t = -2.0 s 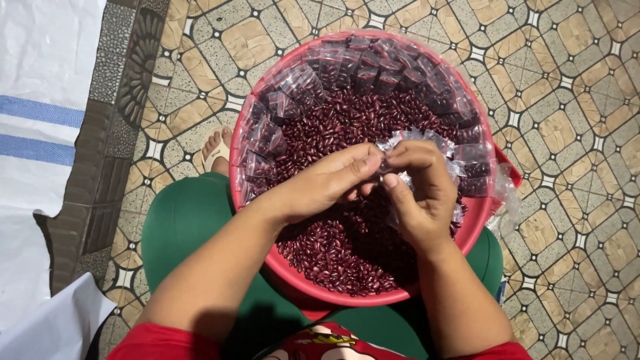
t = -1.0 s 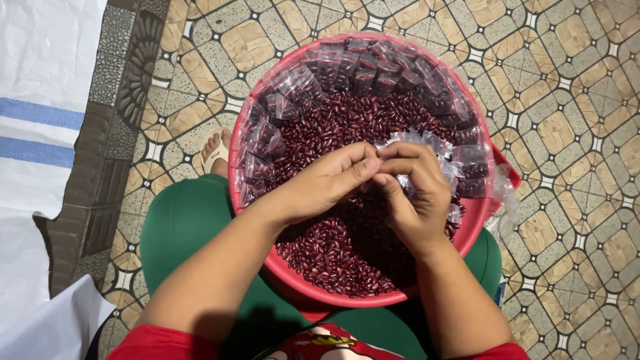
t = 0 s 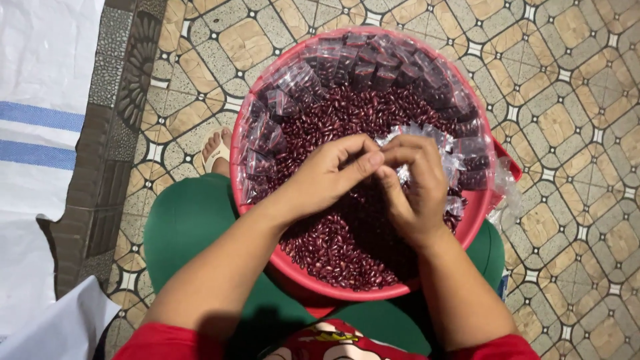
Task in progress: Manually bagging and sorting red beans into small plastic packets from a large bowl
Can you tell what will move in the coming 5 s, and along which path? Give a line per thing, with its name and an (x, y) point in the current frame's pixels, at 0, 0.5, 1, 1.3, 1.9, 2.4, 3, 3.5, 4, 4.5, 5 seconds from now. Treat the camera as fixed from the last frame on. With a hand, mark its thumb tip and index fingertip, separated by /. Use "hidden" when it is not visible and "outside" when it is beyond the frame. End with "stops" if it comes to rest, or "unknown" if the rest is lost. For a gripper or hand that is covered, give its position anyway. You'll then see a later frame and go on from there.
small clear plastic bean packet: (383, 160) (390, 126) (361, 175) (403, 223) (399, 130) (375, 103) (389, 92) (389, 92) (389, 92) hidden hidden
small clear plastic bean packet: hidden hidden hidden hidden hidden hidden hidden hidden (399, 146) (388, 187) (404, 173)
left hand: (380, 159)/(380, 171) (319, 122)/(322, 108) (337, 131)/(354, 135) (376, 160)/(402, 181) (339, 128)/(346, 103) (292, 100)/(302, 83) (299, 103)/(307, 85) (355, 120)/(358, 107) (392, 152)/(393, 135) (397, 192)/(394, 170) (391, 175)/(377, 170)
right hand: (377, 166)/(380, 161) (383, 113)/(392, 115) (364, 147)/(367, 146) (391, 173)/(400, 160) (395, 114)/(398, 121) (377, 90)/(379, 95) (415, 102)/(411, 93) (401, 175)/(408, 160) (394, 161)/(413, 137) (406, 178)/(403, 180) (420, 177)/(420, 173)

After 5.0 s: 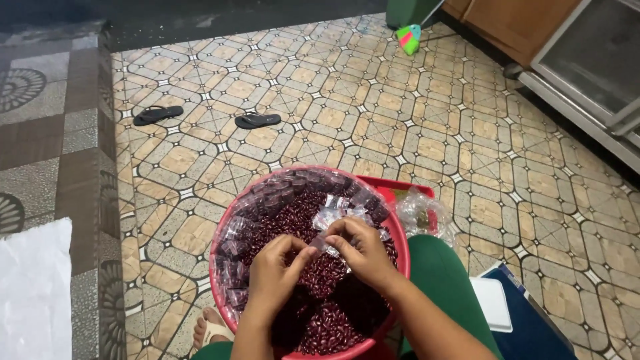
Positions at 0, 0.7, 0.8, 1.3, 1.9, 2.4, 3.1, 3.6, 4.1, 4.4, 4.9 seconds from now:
small clear plastic bean packet: (319, 245) (317, 244) (316, 244) (318, 265) (315, 260) (326, 274) (329, 264) (290, 245) (298, 244) (309, 258) (331, 268)
left hand: (313, 252)/(306, 255) (314, 248)/(309, 257) (314, 249)/(309, 257) (312, 259)/(329, 255) (318, 260)/(321, 255) (328, 282)/(330, 274) (326, 280)/(326, 267) (292, 256)/(298, 237) (302, 257)/(298, 236) (309, 270)/(309, 252) (330, 284)/(330, 267)
right hand: (327, 241)/(326, 238) (316, 257)/(312, 258) (319, 255)/(318, 259) (327, 273)/(326, 285) (336, 251)/(329, 241) (338, 271)/(334, 270) (332, 269)/(332, 267) (298, 296)/(294, 279) (330, 249)/(328, 258) (355, 218)/(361, 235) (367, 203)/(378, 233)

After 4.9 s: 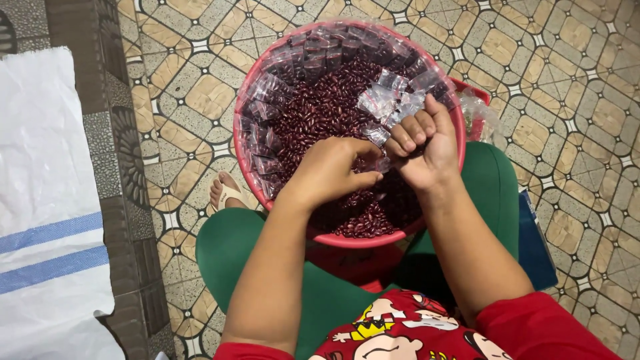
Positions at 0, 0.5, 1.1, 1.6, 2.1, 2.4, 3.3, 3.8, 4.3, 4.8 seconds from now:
small clear plastic bean packet: (376, 163) (376, 160) (376, 159) (383, 145) (381, 149) (380, 143) (383, 144) (383, 140) (380, 137) (384, 140)
left hand: (371, 180)/(373, 162) (374, 178)/(374, 159) (376, 175)/(373, 157) (372, 160)/(373, 147) (373, 151)/(379, 159) (372, 143)/(383, 155) (376, 143)/(391, 149) (377, 142)/(392, 148) (374, 136)/(393, 143) (379, 140)/(393, 145)
right hand: (434, 97)/(438, 135) (438, 96)/(438, 136) (437, 101)/(431, 142) (395, 145)/(394, 142) (376, 164)/(389, 151) (376, 157)/(380, 148) (384, 147)/(385, 146) (385, 147)/(384, 145) (379, 147)/(381, 137) (385, 142)/(389, 138)

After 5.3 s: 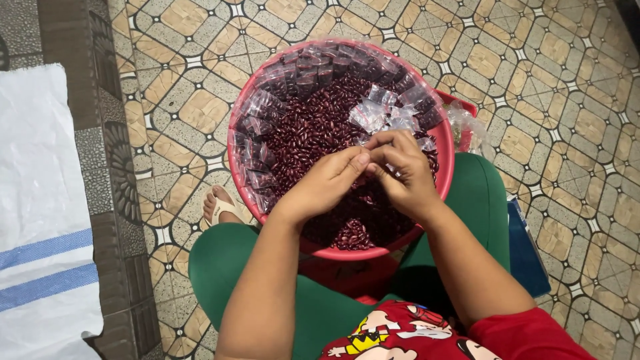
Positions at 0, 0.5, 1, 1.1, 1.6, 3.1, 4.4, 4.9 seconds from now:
small clear plastic bean packet: (366, 160) (339, 101) (297, 98) (293, 101) hidden hidden hidden hidden
small clear plastic bean packet: hidden hidden hidden hidden hidden (374, 162) (355, 148) (370, 149)
left hand: (362, 161)/(373, 165) (269, 111)/(271, 100) (255, 106)/(256, 97) (256, 106)/(256, 97) (260, 109)/(259, 95) (366, 178)/(363, 134) (356, 168)/(351, 134) (362, 169)/(358, 161)
right hand: (363, 164)/(367, 163) (341, 102)/(343, 100) (296, 95)/(300, 98) (296, 101)/(297, 100) (300, 86)/(299, 81) (384, 151)/(384, 150) (371, 170)/(370, 169) (379, 145)/(379, 149)

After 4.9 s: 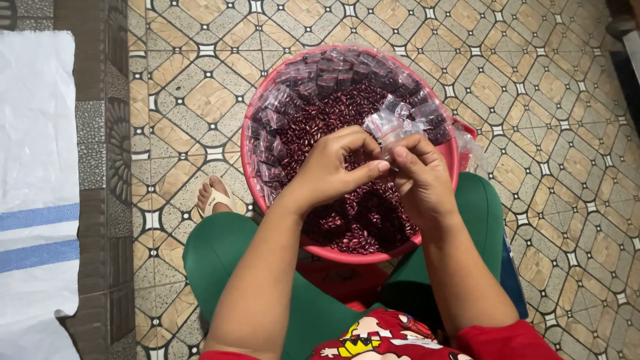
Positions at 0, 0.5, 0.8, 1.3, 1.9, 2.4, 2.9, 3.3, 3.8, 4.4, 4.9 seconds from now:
small clear plastic bean packet: (391, 150) (385, 153) (383, 167) (369, 138) (360, 134) (369, 157) (372, 173) stops
left hand: (382, 168)/(378, 160) (380, 165)/(381, 146) (383, 176)/(390, 148) (376, 161)/(379, 134) (364, 149)/(359, 126) (372, 171)/(372, 149) (375, 187)/(372, 163) stops
right hand: (399, 148)/(398, 153) (394, 156)/(391, 162) (390, 167)/(386, 172) (370, 165)/(367, 164) (339, 200)/(347, 207) (427, 134)/(420, 155) (439, 119)/(437, 152) (437, 121)/(433, 154) stops

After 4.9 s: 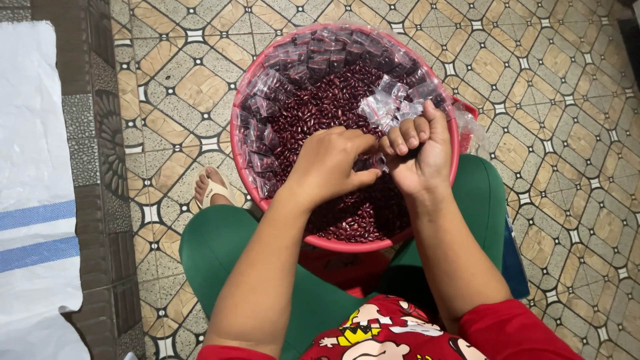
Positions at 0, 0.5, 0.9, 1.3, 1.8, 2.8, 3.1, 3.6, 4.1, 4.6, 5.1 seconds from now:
small clear plastic bean packet: (372, 161) (373, 160) (387, 135) (389, 148) (382, 149) (378, 146) (373, 151) (327, 87) (312, 80) (313, 81) hidden
left hand: (377, 175)/(369, 153) (375, 172)/(371, 152) (383, 147)/(390, 130) (371, 137)/(386, 144) (377, 145)/(385, 152) (370, 133)/(377, 158) (371, 136)/(381, 158) (306, 90)/(307, 83) (292, 92)/(294, 85) (293, 93)/(295, 86) (302, 95)/(305, 89)
right hand: (435, 104)/(432, 141) (439, 104)/(434, 142) (392, 134)/(394, 158) (376, 155)/(385, 132) (375, 154)/(377, 145) (372, 151)/(373, 150) (370, 148)/(374, 151) (366, 77)/(360, 72) (357, 56)/(358, 62) (359, 58)/(359, 46) (393, 118)/(376, 91)

